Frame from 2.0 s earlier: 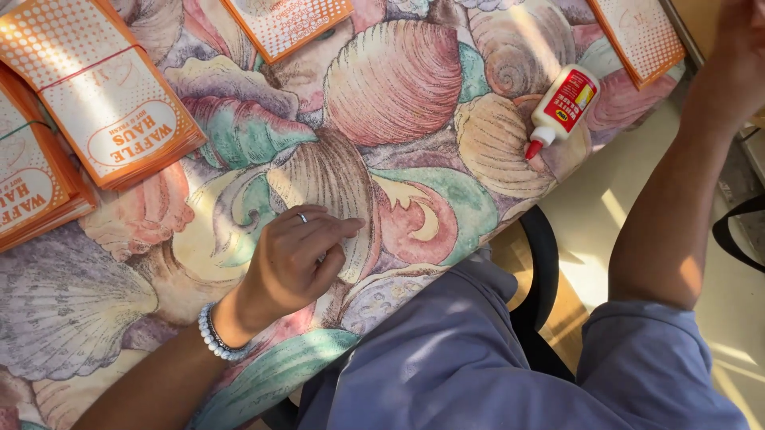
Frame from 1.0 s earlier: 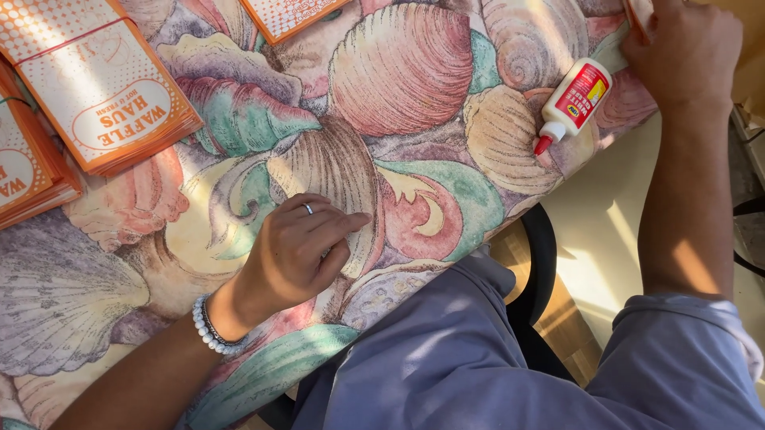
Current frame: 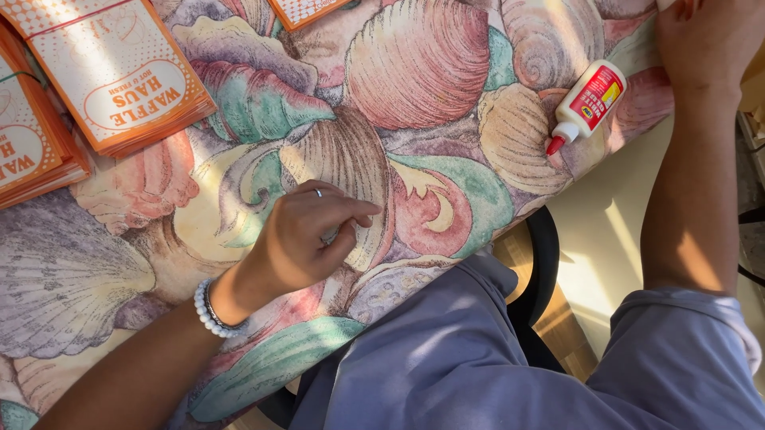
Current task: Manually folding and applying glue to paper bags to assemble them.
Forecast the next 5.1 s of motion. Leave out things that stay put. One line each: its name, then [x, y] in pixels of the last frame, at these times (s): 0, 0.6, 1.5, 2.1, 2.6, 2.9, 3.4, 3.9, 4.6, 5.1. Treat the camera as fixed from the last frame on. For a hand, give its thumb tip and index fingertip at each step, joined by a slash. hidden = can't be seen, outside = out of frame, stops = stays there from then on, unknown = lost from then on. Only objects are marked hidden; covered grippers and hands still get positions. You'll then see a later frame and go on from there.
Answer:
bunch of orange and white paper bags: [675, 5] [443, 96] [422, 117] [302, 153] [379, 163] [411, 123] [423, 109] [383, 109] [430, 141] [426, 137]
left hand: [347, 219]/[374, 211] [391, 145]/[384, 120] [368, 130]/[371, 141] [300, 128]/[343, 146] [326, 113]/[375, 113] [321, 105]/[366, 124] [350, 132]/[342, 160] [361, 139]/[364, 117] [374, 144]/[358, 155] [379, 146]/[363, 134]
right hand: [681, 3]/[707, 23] [484, 127]/[541, 55] [486, 153]/[507, 191] [452, 117]/[448, 134] [367, 174]/[391, 139] [411, 129]/[437, 102] [524, 112]/[521, 150] [420, 149]/[442, 115] [470, 142]/[489, 137] [475, 141]/[496, 116]

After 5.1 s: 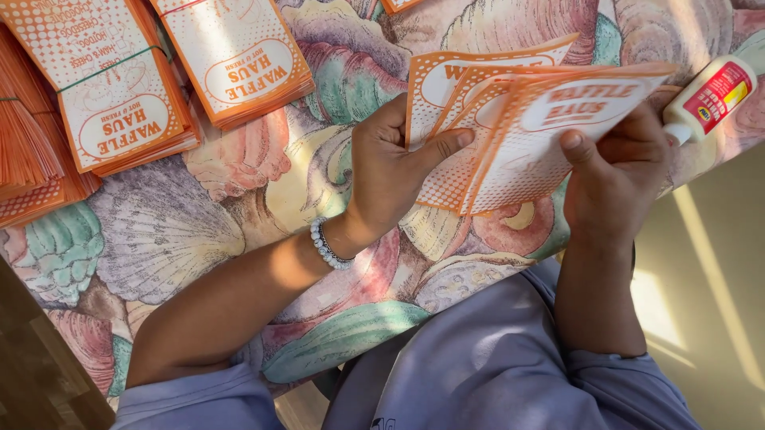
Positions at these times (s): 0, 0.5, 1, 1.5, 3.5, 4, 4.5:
bunch of orange and white paper bags: [520, 125] [545, 98] [546, 126] [520, 138] hidden hidden hidden
left hand: [470, 132]/[455, 119] [442, 107]/[445, 127] [487, 156]/[493, 129] [482, 158]/[494, 128] outside outside outside
right hand: [570, 134]/[596, 108] [650, 102]/[641, 85] [507, 155]/[557, 86] [491, 159]/[508, 125] unknown

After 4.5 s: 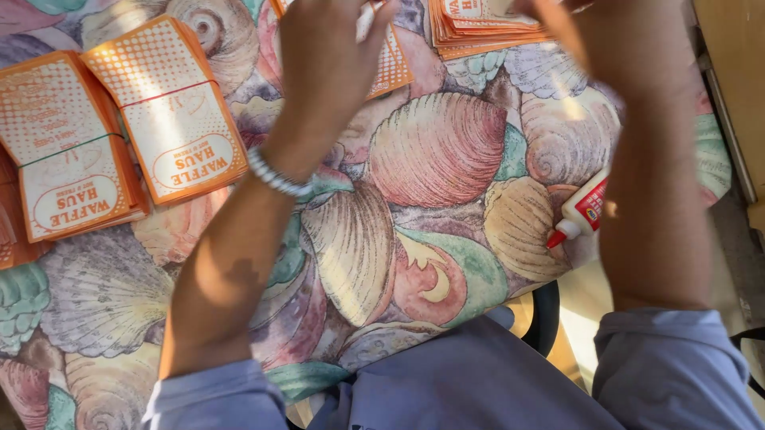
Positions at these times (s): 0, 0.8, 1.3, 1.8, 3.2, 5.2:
left hand: [393, 3]/outside [328, 89]/[327, 85] [331, 95]/[325, 80] [332, 97]/[324, 81] unknown
right hand: [486, 51]/[499, 22] [361, 84]/[362, 80] [360, 86]/[362, 81] [360, 94]/[365, 82] [353, 87]/[371, 77] [373, 74]/[371, 53]

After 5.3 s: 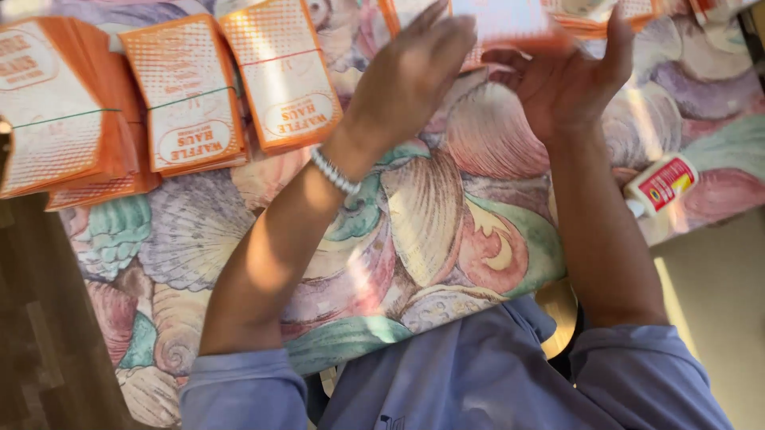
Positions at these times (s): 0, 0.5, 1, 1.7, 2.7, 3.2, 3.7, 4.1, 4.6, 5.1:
bunch of orange and white paper bags: [504, 26] [519, 108] [505, 103] [490, 102] [543, 95] [542, 101] [468, 80] [464, 109] stops
loose stack of orange and white paper bags: [406, 18] [406, 18] [406, 18] [406, 18] [459, 62] [458, 56] [454, 51] [450, 46] [462, 59] [441, 76]
single orange and white paper bag sheet: hidden hidden hidden hidden hidden hidden hidden hidden [469, 106] [504, 152]
left hand: [458, 54]/[464, 51] [466, 117]/[467, 96] [455, 111]/[447, 90] [468, 118]/[466, 96] [431, 95]/[423, 65] [406, 59]/[412, 68] unknown
right hand: [573, 27]/[512, 20] [515, 105]/[516, 75] [521, 99]/[545, 66] [499, 113]/[509, 82] [569, 79]/[563, 98] [561, 89]/[550, 104] [482, 64]/[490, 72] [487, 79]/[503, 50] [486, 130]/[473, 124] [528, 198]/[573, 160]

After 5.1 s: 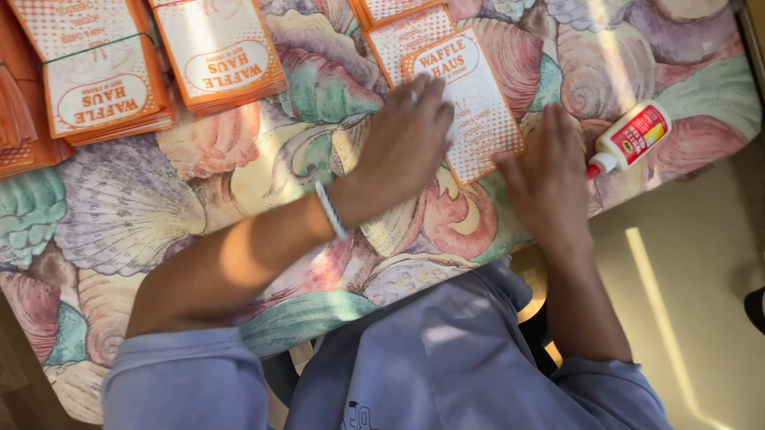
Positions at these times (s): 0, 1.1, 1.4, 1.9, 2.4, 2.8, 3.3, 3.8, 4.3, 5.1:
white glue bottle with red nozzle: [631, 136] [631, 136] [631, 136] [626, 136] [586, 163] [546, 190] [561, 202] [499, 221] [516, 218] [532, 209]
single orange and white paper bag sheet: [466, 105] [476, 96] [469, 121] [469, 121] [464, 126] [465, 125] [464, 127] stops
left hand: [448, 130]/[442, 106] [437, 148]/[439, 144] [439, 193]/[439, 166] [469, 175]/[501, 140] [447, 185]/[485, 163] [432, 207]/[489, 155] [431, 209]/[486, 156] [432, 212]/[484, 157] [428, 213]/[485, 157] [426, 213]/[484, 155]
right hand: [494, 156]/[541, 111] [493, 182]/[540, 118] [547, 133]/[561, 125] [598, 130]/[659, 122] unknown

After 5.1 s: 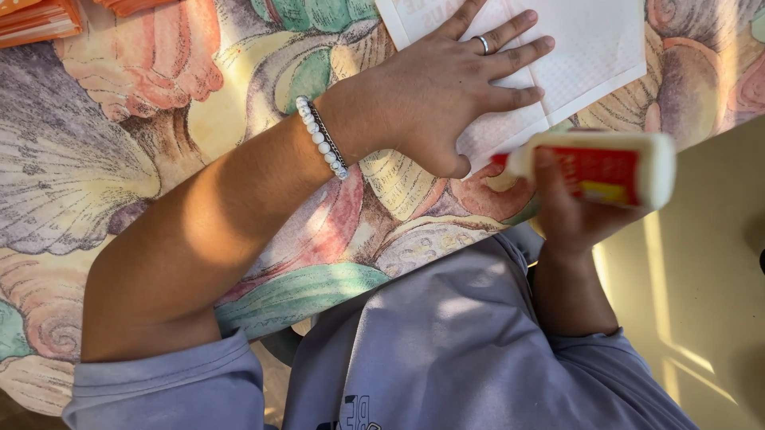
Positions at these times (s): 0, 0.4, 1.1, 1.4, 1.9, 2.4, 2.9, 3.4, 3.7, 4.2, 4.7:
white glue bottle with red nozzle: [594, 168] [569, 178] [651, 145] [663, 138] [630, 171] [719, 154] outside [645, 140] [629, 138] [625, 140] [623, 136]
single orange and white paper bag sheet: [516, 60] [519, 58] [515, 60] [516, 60] [516, 62] [497, 69] [506, 49] [506, 46] [511, 50] [501, 55] [502, 56]
left hand: [456, 170]/[539, 94] [457, 170]/[537, 93] [457, 170]/[539, 93] [457, 169]/[539, 92] [458, 169]/[537, 91] [495, 170]/[538, 88] [563, 93]/[579, 10] [538, 53]/outside [497, 128]/[524, 75] [462, 147]/[502, 87] [459, 148]/[500, 89]
right hand: [546, 142]/[663, 126] [533, 153]/[616, 132] [604, 120]/[687, 133] [614, 114]/[693, 127] [579, 144]/[647, 140] [705, 130]/[743, 148] [754, 146]/[749, 155] [567, 121]/[603, 126] [558, 120]/[586, 128] [566, 115]/[618, 133] [565, 112]/[618, 135]

